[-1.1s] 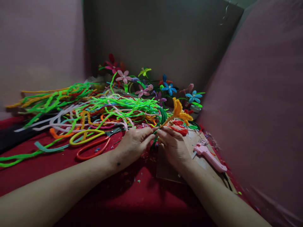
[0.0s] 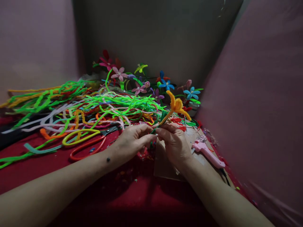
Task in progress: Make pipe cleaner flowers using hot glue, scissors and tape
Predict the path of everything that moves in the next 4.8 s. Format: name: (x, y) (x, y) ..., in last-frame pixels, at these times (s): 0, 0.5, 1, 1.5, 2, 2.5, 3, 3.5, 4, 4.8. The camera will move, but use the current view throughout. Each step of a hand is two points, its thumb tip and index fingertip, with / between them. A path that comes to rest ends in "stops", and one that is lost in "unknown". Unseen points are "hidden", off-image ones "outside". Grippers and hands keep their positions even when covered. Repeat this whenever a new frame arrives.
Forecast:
orange pipe cleaner flower with green leaf: (173, 111) (172, 113) (174, 112) (173, 114) (175, 115) (173, 118) (169, 117) (169, 113) (168, 115) (158, 123)
left hand: (156, 136)/(153, 141) (148, 135)/(151, 136) (153, 132)/(154, 138) (156, 132)/(153, 139) (156, 138)/(153, 139) (150, 135)/(150, 140) (157, 135)/(156, 143) (157, 136)/(152, 145) (154, 142)/(149, 152) (150, 119)/(149, 119)
right hand: (157, 130)/(157, 128) (156, 129)/(155, 129) (156, 130)/(156, 127) (156, 129)/(153, 125) (155, 129)/(155, 129) (154, 130)/(153, 132) (155, 130)/(152, 131) (155, 131)/(155, 136) (154, 136)/(150, 136) (154, 131)/(153, 129)

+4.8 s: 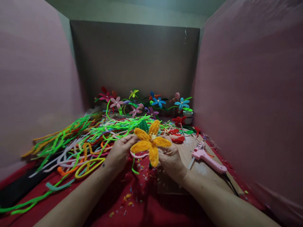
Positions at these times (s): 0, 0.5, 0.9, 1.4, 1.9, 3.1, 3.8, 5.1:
orange pipe cleaner flower with green leaf: (151, 143) (150, 143) (155, 146) (155, 140) (154, 141) (152, 139) (148, 148) (153, 135)
left hand: (143, 141)/(143, 141) (148, 137)/(146, 146) (150, 137)/(147, 149) (150, 146)/(155, 147) (139, 130)/(141, 134) (159, 158)/(156, 120) (158, 144)/(157, 147) (150, 140)/(142, 156)
right hand: (150, 150)/(148, 148) (153, 147)/(151, 150) (153, 149)/(151, 150) (153, 148)/(152, 144) (153, 148)/(152, 147) (152, 149)/(150, 148) (149, 151)/(148, 153) (156, 143)/(153, 143)

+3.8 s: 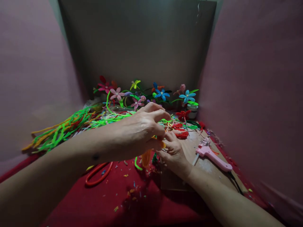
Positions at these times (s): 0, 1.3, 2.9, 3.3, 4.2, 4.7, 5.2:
orange pipe cleaner flower with green leaf: (152, 146) (158, 132) (169, 125) (171, 127) (165, 125) (166, 126) (168, 128)
left hand: (165, 144)/(164, 147) (156, 139)/(147, 156) (162, 149)/(157, 146) (158, 147)/(158, 150) (156, 145)/(153, 155) (159, 149)/(159, 149) (157, 149)/(156, 148)
right hand: (153, 147)/(152, 150) (161, 140)/(157, 140) (160, 140)/(161, 139) (159, 139)/(159, 139) (156, 144)/(156, 142) (157, 144)/(153, 142) (156, 144)/(157, 142)

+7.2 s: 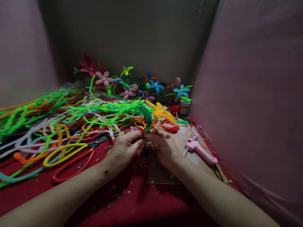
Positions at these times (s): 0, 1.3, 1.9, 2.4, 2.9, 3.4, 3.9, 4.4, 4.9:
orange pipe cleaner flower with green leaf: (156, 117) (157, 113) (159, 116) (159, 116) (163, 118) (163, 119) (160, 117) stops
left hand: (147, 139)/(147, 143) (148, 140)/(147, 143) (146, 139)/(143, 148) (146, 139)/(143, 145) (148, 142)/(148, 144) (141, 139)/(142, 144) (146, 138)/(139, 149) (147, 139)/(146, 150) (141, 138)/(142, 144)
right hand: (146, 136)/(150, 134) (146, 139)/(144, 133) (144, 138)/(143, 133) (144, 140)/(145, 135) (146, 136)/(150, 133) (143, 139)/(142, 135) (143, 139)/(146, 136) (145, 138)/(147, 135) (144, 137)/(142, 134)

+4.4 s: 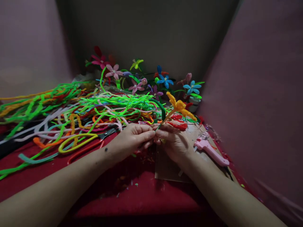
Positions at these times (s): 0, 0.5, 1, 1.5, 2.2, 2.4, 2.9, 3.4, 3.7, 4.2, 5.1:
left hand: (157, 133)/(156, 144) (151, 132)/(151, 138) (155, 131)/(149, 140) (157, 131)/(153, 142) (153, 133)/(148, 143) (156, 133)/(148, 143) (155, 135)/(154, 141) (155, 136)/(154, 139) (151, 134)/(149, 142) (155, 132)/(150, 140) (155, 134)/(153, 142)
right hand: (156, 133)/(157, 129) (154, 132)/(152, 128) (155, 131)/(152, 130) (156, 130)/(157, 129) (152, 132)/(153, 135) (153, 131)/(152, 133) (155, 134)/(151, 127) (155, 132)/(155, 131) (152, 134)/(151, 134) (153, 133)/(151, 129) (152, 132)/(151, 135)

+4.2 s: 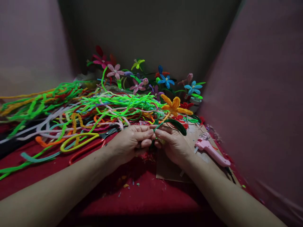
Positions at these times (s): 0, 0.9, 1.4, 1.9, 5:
orange pipe cleaner flower with green leaf: (172, 112) (176, 110) (175, 108) (180, 112) (162, 127)
scissors with red and yellow handles: (88, 143) (88, 143) (88, 143) (88, 143) (108, 181)
small roll of tape: (161, 141) (160, 141) (159, 142) hidden (168, 149)
left hand: (157, 132)/(151, 140) (156, 134)/(154, 142) (156, 132)/(154, 141) (155, 132)/(155, 143) (123, 200)/(118, 218)
right hand: (155, 133)/(152, 129) (154, 132)/(152, 135) (156, 134)/(149, 126) (157, 134)/(154, 128) (158, 140)/(155, 144)

